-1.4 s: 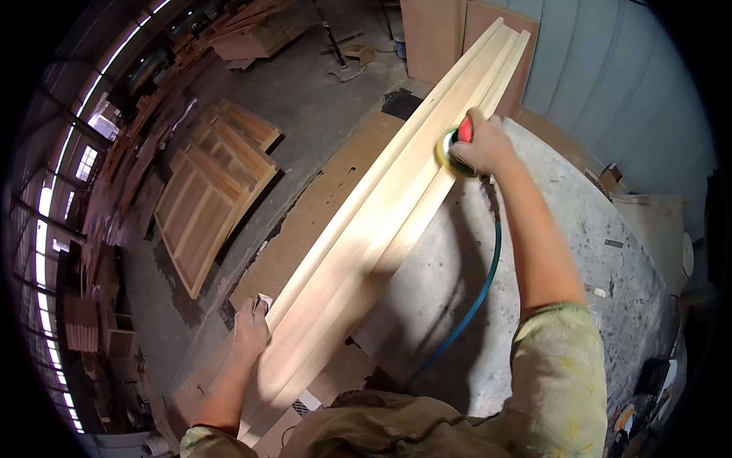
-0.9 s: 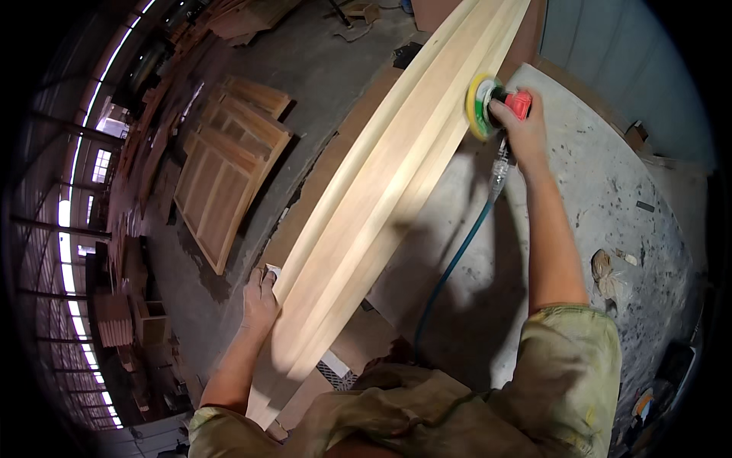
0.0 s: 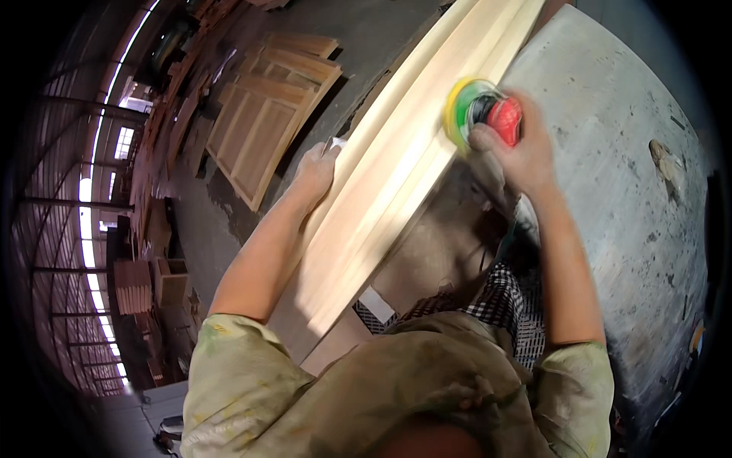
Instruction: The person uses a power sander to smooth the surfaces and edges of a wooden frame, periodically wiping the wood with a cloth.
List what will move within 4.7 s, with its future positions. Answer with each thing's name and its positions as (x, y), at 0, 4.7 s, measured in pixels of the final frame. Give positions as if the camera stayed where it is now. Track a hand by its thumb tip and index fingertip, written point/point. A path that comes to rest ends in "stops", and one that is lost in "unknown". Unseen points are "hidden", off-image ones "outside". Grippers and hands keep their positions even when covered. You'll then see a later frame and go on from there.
red and yellow pneumatic sander with blue hose: (482, 116) (356, 249)
left hand: (336, 146)/(334, 153) (143, 185)/(124, 185)
right hand: (484, 139)/(502, 103) (353, 247)/(354, 243)

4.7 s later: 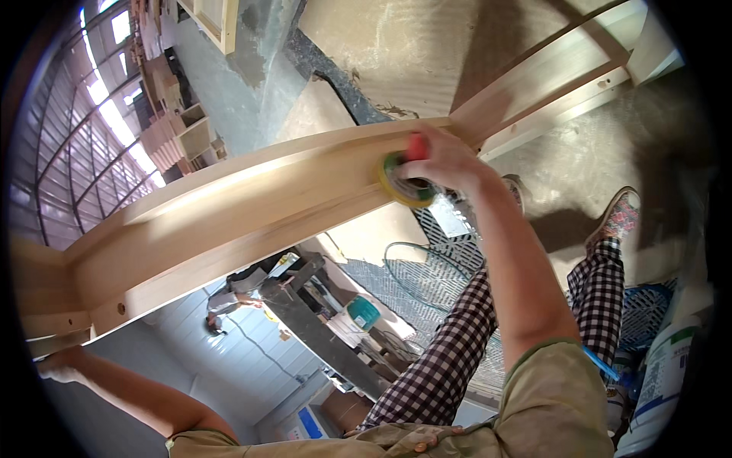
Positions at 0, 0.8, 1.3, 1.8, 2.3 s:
red and yellow pneumatic sander with blue hose: (409, 172) (297, 250) (178, 271) (264, 211) (294, 150)
right hand: (402, 176)/(408, 146) (306, 265)/(295, 229) (170, 285)/(172, 230) (262, 223)/(256, 165) (292, 152)/(296, 113)

